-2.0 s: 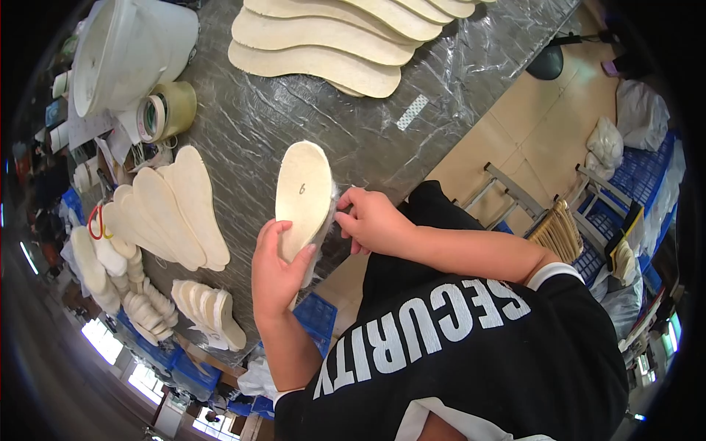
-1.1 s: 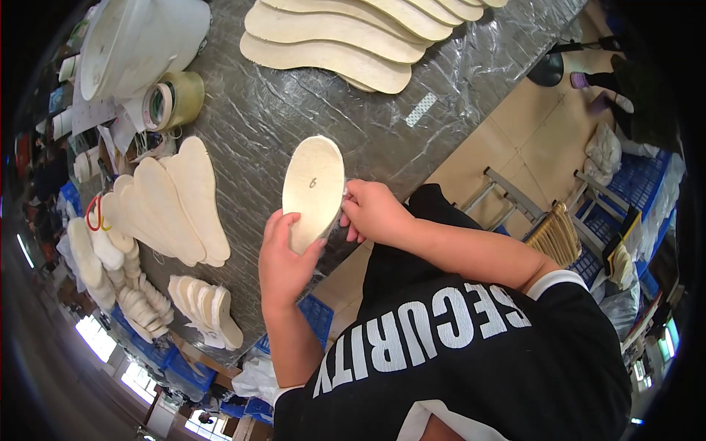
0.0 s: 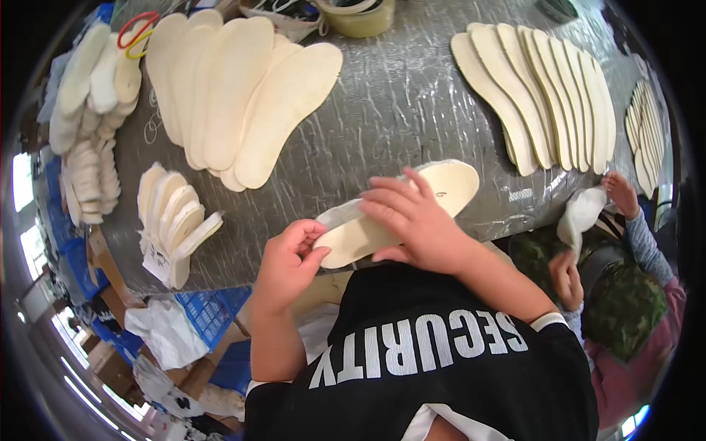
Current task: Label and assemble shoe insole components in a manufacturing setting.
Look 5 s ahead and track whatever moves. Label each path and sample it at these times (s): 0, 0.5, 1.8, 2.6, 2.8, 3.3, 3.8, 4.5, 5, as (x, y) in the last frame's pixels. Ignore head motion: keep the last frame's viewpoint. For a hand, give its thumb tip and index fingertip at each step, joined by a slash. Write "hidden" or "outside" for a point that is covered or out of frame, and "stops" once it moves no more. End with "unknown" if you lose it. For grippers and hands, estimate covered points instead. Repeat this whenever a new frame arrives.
cream insole marked 6 with white fleece lining: (395, 217) (396, 215) (404, 213) (412, 216) (411, 218) (413, 225) (418, 222) (409, 224) (419, 216)
left hand: (323, 251)/(322, 232) (319, 227)/(322, 225) (340, 234)/(346, 234) (344, 239)/(342, 236) (339, 243)/(339, 237) (348, 236)/(352, 241) (341, 236)/(338, 241) (346, 245)/(341, 234) (382, 230)/(376, 211)
right hand: (385, 245)/(364, 203) (366, 237)/(362, 229) (379, 214)/(378, 205) (382, 215)/(381, 206) (379, 222)/(378, 213) (377, 243)/(375, 237) (371, 241)/(371, 235) (408, 218)/(394, 190) (450, 207)/(454, 199)

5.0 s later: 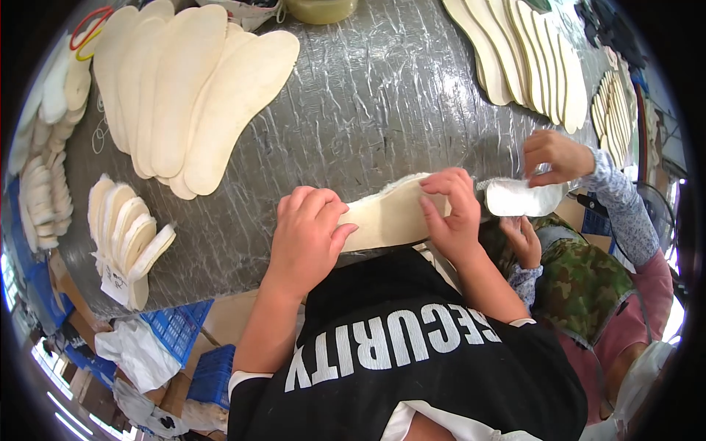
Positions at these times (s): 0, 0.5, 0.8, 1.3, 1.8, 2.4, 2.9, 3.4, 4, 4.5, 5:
cream insole marked 6 with white fleece lining: (388, 215) (387, 219) (389, 211) (393, 214) (426, 225) (520, 264) (577, 291) (578, 299) (567, 318) (575, 320) (561, 318)
left hand: (349, 231)/(343, 212) (351, 233)/(348, 213) (356, 235)/(355, 224) (373, 242)/(356, 213) (424, 243)/(411, 216) (499, 287)/(488, 255) (589, 280)/(603, 270) (594, 285)/(601, 285) (602, 304)/(607, 291) (588, 305)/(603, 300) (586, 298)/(595, 298)
right hand: (421, 203)/(426, 196) (395, 254)/(385, 250) (403, 245)/(402, 231) (402, 234)/(401, 234) (421, 242)/(420, 247) (557, 251)/(556, 220) (578, 280)/(583, 259) (577, 290)/(580, 275) (561, 300)/(566, 283) (578, 310)/(580, 294) (562, 297)/(567, 282)

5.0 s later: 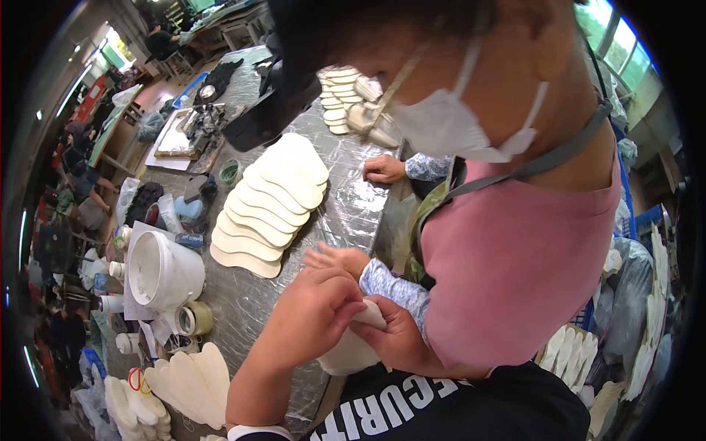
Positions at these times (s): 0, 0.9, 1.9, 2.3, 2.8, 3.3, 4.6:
cream insole marked 6 with white fleece lining: (353, 344) (321, 326) (270, 406) (272, 418) (268, 405) (285, 399) (288, 394)
left hand: (353, 308)/(352, 300) (309, 344)/(311, 322) (226, 405)/(206, 388) (232, 412)/(227, 408) (214, 397)/(214, 386) (288, 413)/(282, 404) (299, 427)/(295, 428)
right hand: (350, 329)/(348, 312) (340, 270)/(327, 266) (275, 416)/(259, 393) (263, 402)/(261, 408) (280, 408)/(278, 412) (286, 392)/(282, 391) (291, 386)/(285, 377)

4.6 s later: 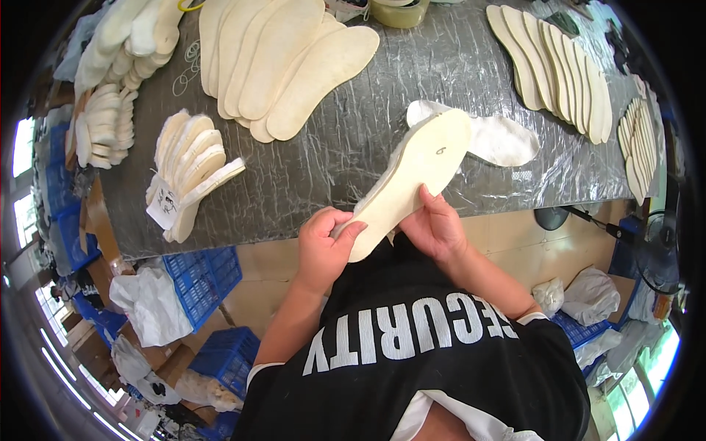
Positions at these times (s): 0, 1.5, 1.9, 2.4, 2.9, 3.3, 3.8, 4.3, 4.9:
cream insole marked 6 with white fleece lining: (403, 185) (376, 233) (375, 239) (377, 240) (382, 247) (384, 251) (381, 266) (371, 274) (369, 278)
left hand: (361, 228)/(350, 222) (370, 242)/(378, 236) (374, 247)/(374, 244) (375, 248)/(378, 242) (370, 244)/(370, 240) (367, 257)/(367, 247) (359, 260)/(358, 252) (339, 274)/(340, 267) (345, 282)/(350, 283)
right hand: (425, 186)/(411, 165) (386, 224)/(378, 227) (383, 231)/(386, 239) (391, 256)/(389, 241) (398, 267)/(388, 246) (392, 263)/(398, 252) (383, 259)/(382, 254) (378, 274)/(375, 264) (370, 276)/(371, 271)

